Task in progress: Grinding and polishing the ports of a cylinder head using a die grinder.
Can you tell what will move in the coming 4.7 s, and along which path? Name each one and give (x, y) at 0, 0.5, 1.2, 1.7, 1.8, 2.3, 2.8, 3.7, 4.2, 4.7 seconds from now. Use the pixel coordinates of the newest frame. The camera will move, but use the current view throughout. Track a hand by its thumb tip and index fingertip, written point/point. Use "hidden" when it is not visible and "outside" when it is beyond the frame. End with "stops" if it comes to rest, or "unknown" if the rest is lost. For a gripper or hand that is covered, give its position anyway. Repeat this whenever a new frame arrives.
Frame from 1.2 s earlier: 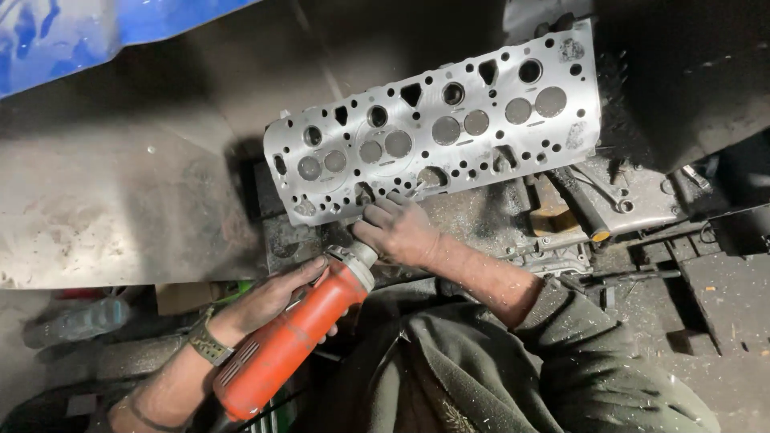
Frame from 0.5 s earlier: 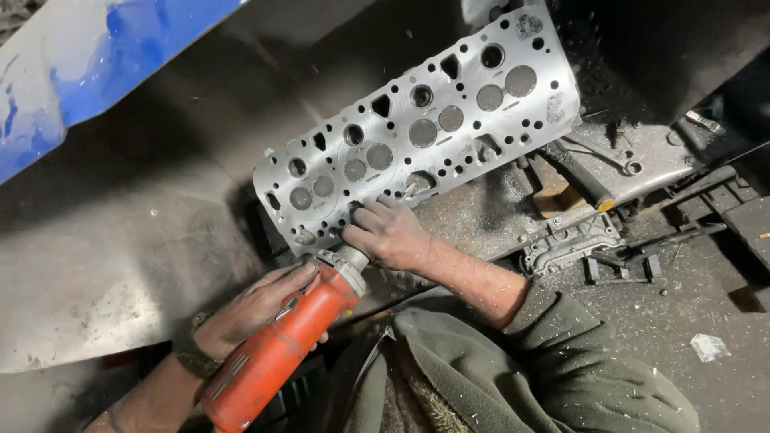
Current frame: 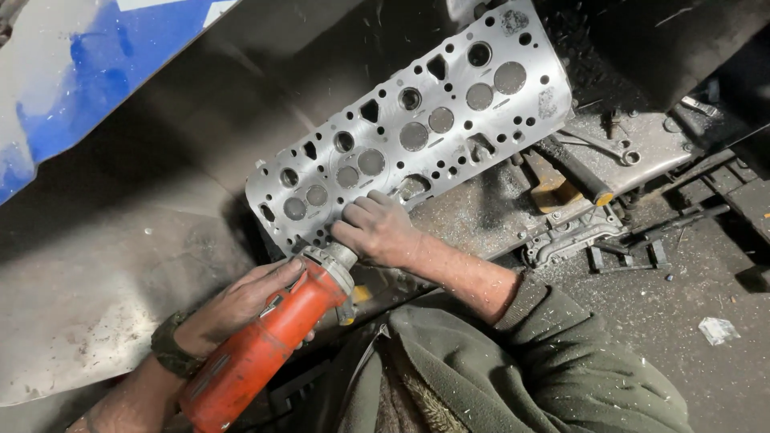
orange die grinder: (277, 331) (278, 330) (276, 324) (273, 315) (273, 314) (263, 312) (263, 312) (300, 344) (289, 329) (302, 359)
left hand: (293, 265)/(315, 286) (296, 268)/(314, 287) (300, 260)/(318, 285) (296, 258)/(314, 278) (297, 252)/(318, 275) (285, 251)/(313, 274) (285, 255)/(316, 273) (307, 284)/(334, 305) (307, 267)/(325, 293) (318, 300)/(335, 315)
right hand: (337, 226)/(346, 227) (338, 228)/(348, 229) (342, 225)/(351, 226) (345, 219)/(354, 224) (345, 219)/(354, 225) (339, 211)/(350, 217) (339, 216)/(347, 219) (347, 242)/(358, 242) (346, 224)/(355, 224) (346, 250)/(360, 254)

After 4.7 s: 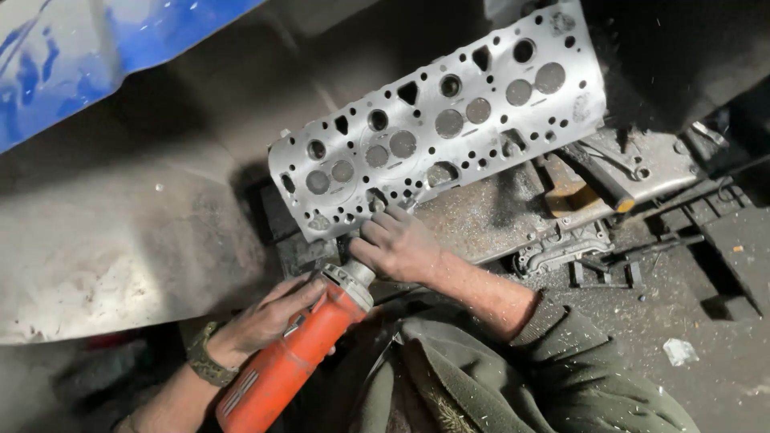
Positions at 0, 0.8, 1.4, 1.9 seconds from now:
orange die grinder: (301, 344) (361, 422) (387, 422) (433, 409)
left hand: (323, 286)/(337, 302) (333, 380)/(350, 401) (355, 371)/(371, 389) (385, 370)/(423, 352)
right hand: (355, 238)/(367, 244) (346, 314)/(346, 312) (372, 313)/(351, 312) (394, 294)/(373, 307)

